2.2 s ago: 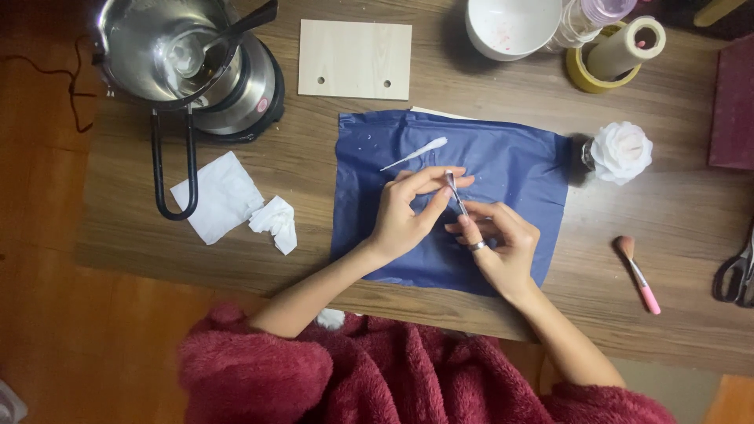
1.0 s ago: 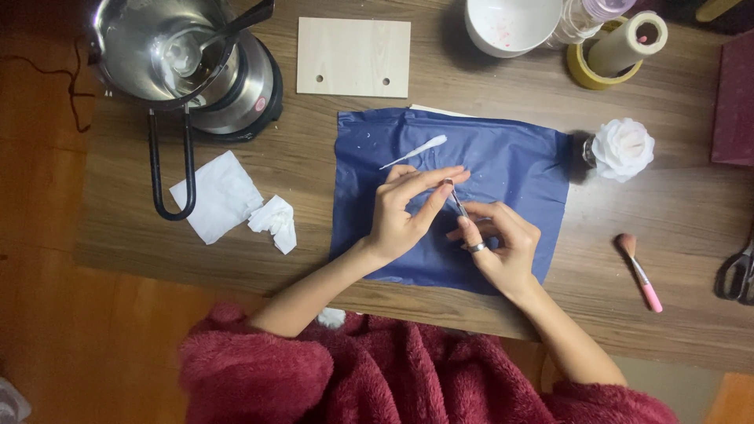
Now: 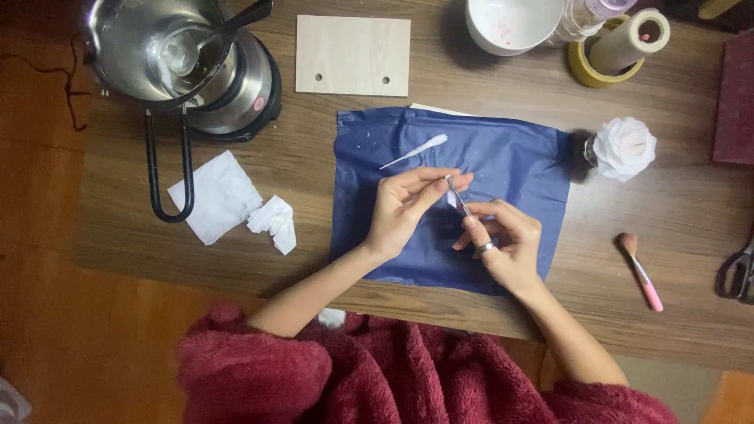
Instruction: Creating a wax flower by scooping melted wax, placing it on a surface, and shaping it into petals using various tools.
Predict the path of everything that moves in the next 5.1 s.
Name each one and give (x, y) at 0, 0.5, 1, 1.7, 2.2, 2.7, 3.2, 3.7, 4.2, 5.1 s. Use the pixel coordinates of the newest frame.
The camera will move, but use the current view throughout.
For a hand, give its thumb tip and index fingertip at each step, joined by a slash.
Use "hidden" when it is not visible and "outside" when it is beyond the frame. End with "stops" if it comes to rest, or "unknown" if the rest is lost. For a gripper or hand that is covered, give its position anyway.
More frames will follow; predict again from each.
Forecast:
left hand: (449, 179)/(462, 172) (450, 182)/(457, 165) (450, 183)/(454, 156) (449, 184)/(452, 157) (444, 180)/(447, 152) stops

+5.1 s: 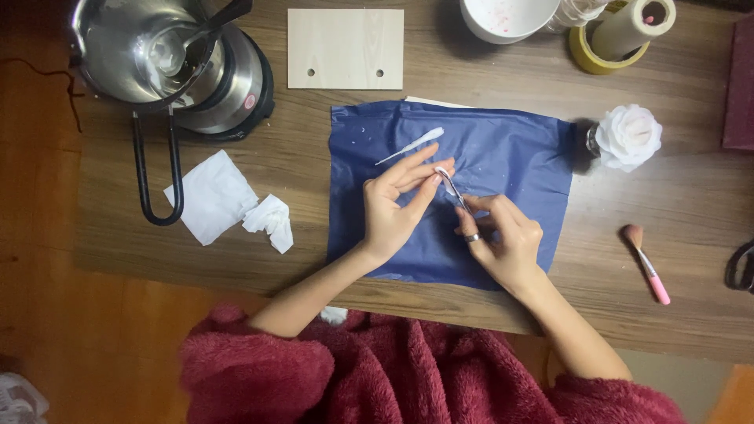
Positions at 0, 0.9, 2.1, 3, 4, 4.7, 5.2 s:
metal sculpting tool: (472, 219) (474, 217) (476, 219) (481, 189) (484, 180) (488, 193) (422, 98)
white wax petal: (445, 180) (443, 174) (441, 176) (393, 136) (371, 125) (378, 126) (412, 152)
left hand: (441, 178)/(439, 144) (448, 177)/(450, 157) (442, 174)/(444, 155) (393, 136)/(387, 111) (366, 123)/(369, 106) (376, 124)/(374, 102) (403, 142)/(419, 139)
right hand: (462, 209)/(463, 200) (459, 208)/(463, 202) (463, 208)/(466, 208) (451, 184)/(454, 176) (450, 181)/(456, 168) (459, 187)/(460, 176) (353, 70)/(378, 87)

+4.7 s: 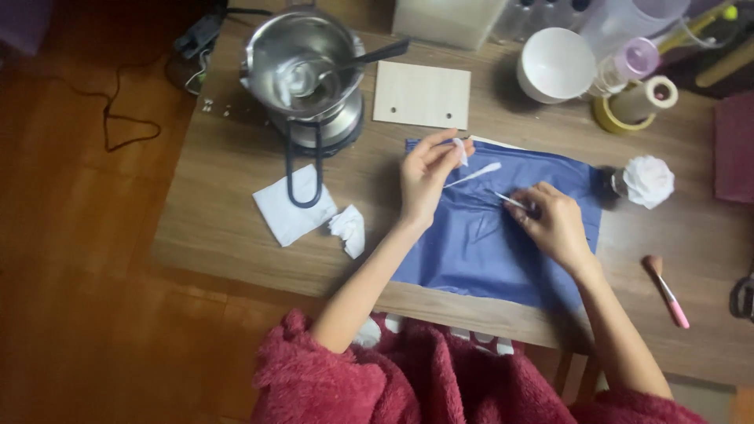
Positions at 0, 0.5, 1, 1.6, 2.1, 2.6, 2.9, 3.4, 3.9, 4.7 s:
metal sculpting tool: (540, 217) (552, 117) (320, 31) (538, 228) (526, 235) (512, 230) stops
white wax petal: (461, 151) (487, 174) (481, 181) (492, 170) (500, 185) (503, 183) stops
left hand: (461, 149)/(458, 132) (485, 163)/(490, 165) (482, 174)/(486, 167) (495, 175)/(493, 152) (503, 186)/(502, 162) (504, 189)/(503, 162) (507, 189)/(507, 161) (512, 192)/(512, 160) (507, 187)/(506, 158) (507, 184)/(506, 157)
right hand: (513, 211)/(514, 202) (496, 96)/(514, 108) (308, 38)/(287, 18) (527, 212)/(524, 189) (521, 219)/(520, 191) (509, 217)/(508, 190) stops

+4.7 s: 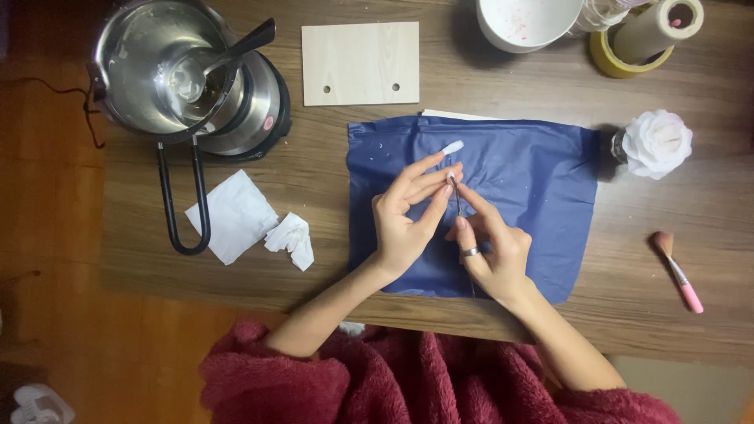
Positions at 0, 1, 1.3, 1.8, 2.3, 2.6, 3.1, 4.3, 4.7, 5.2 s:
left hand: (451, 188)/(446, 154) (447, 186)/(442, 152) (449, 186)/(444, 152) (448, 185)/(443, 151) (446, 185)/(441, 151) (449, 187)/(443, 152) (445, 184)/(441, 149) (442, 181)/(438, 145) (450, 184)/(445, 145) (456, 186)/(460, 170)

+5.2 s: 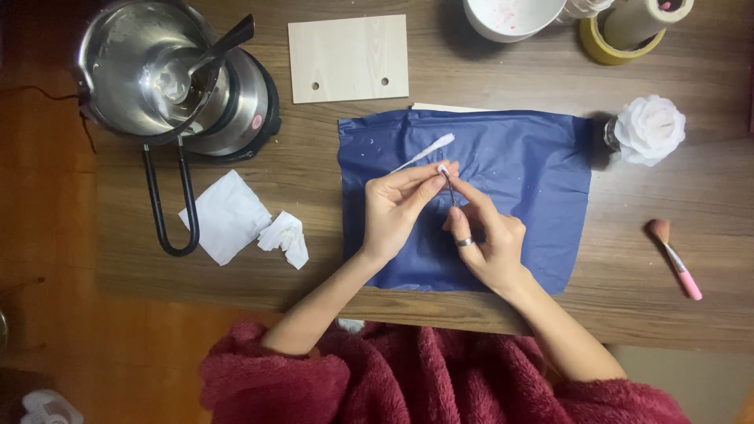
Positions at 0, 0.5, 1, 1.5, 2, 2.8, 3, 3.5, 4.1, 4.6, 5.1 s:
left hand: (447, 179)/(450, 162) (440, 175)/(445, 156) (440, 177)/(445, 154) (440, 179)/(444, 153) (443, 182)/(447, 155) (436, 178)/(441, 155) (441, 180)/(446, 157) (447, 184)/(452, 165) (445, 184)/(453, 171) (434, 176)/(440, 155) (433, 175)/(437, 154)

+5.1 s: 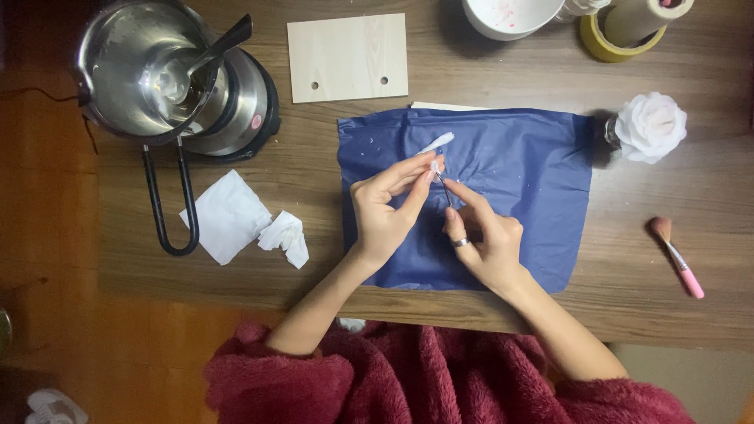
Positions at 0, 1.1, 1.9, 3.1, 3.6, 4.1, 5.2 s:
metal sculpting tool: (456, 230) (497, 202) (487, 206) stops
white wax petal: (435, 168) (437, 170) (459, 186) (466, 193) (464, 195) (473, 192) (468, 197)
plastic pipette: (423, 151) (423, 151) (423, 151) (423, 151) (423, 151) (423, 151) (434, 162)
left hand: (432, 174)/(436, 152) (436, 172)/(439, 162) (454, 188)/(463, 164) (460, 195)/(466, 175) (461, 197)/(469, 178) (460, 195)/(462, 169) (419, 165)/(439, 167)
right hand: (451, 210)/(447, 184) (481, 177)/(489, 183) (476, 188)/(484, 168) (467, 200)/(472, 185) (468, 200)/(472, 192) (475, 196)/(481, 186) (472, 203)/(475, 185)

